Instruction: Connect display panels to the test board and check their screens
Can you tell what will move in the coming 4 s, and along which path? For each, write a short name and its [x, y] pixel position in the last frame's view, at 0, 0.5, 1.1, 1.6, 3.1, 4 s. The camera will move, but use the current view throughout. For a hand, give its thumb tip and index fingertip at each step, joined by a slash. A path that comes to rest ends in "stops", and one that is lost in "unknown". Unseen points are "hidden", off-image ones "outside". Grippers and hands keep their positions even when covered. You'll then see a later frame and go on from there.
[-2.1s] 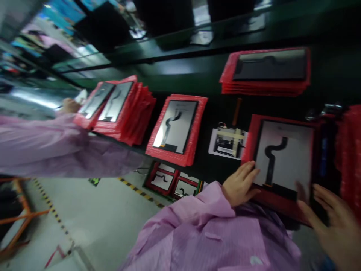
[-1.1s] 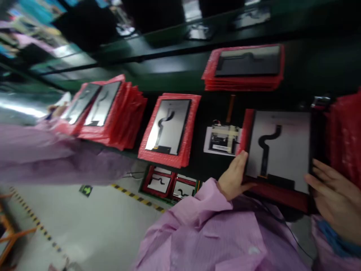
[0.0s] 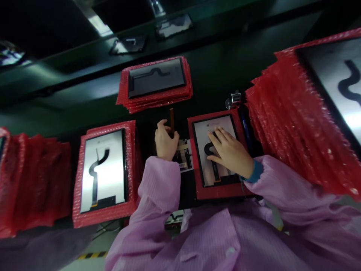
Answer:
orange test ribbon cable: [172, 121] [170, 121] [178, 133] [184, 142] [189, 148] [184, 142]
left hand: [176, 133]/[168, 121] [170, 125]/[175, 128] [179, 134]/[187, 134] [196, 144]/[192, 149] [199, 148]/[193, 153] [187, 166]/[189, 155]
right hand: [209, 157]/[209, 134] [205, 156]/[204, 128] [210, 136]/[207, 152] [199, 150]/[204, 155] [195, 155]/[200, 154] [240, 169]/[242, 156]

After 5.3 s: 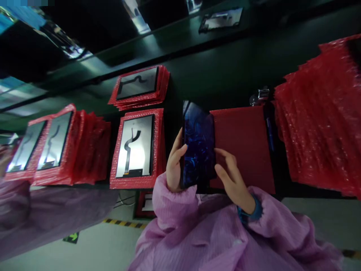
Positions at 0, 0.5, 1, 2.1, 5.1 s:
display panel with black flex cable: [198, 145] [205, 135] [213, 134] [216, 137] [206, 128]
left hand: [185, 144]/[186, 126] [176, 141]/[187, 125] [184, 141]/[202, 131] [186, 142]/[204, 138] [175, 138]/[193, 132]
right hand: [216, 166]/[214, 151] [224, 169]/[221, 145] [235, 167]/[247, 132] [211, 154]/[213, 141] unknown

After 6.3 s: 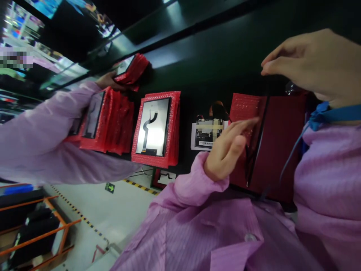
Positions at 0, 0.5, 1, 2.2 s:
display panel with black flex cable: [257, 132] [256, 135] [269, 136] [261, 141]
orange test ribbon cable: [218, 105] [218, 105] [218, 105] [224, 125]
left hand: [243, 137]/[258, 125] [219, 147]/[220, 137] [227, 165]/[233, 150] [223, 126]/[227, 122]
right hand: [261, 65]/[259, 71] [266, 65]/[263, 73] [283, 93]/[292, 78] [227, 131]/[225, 135]

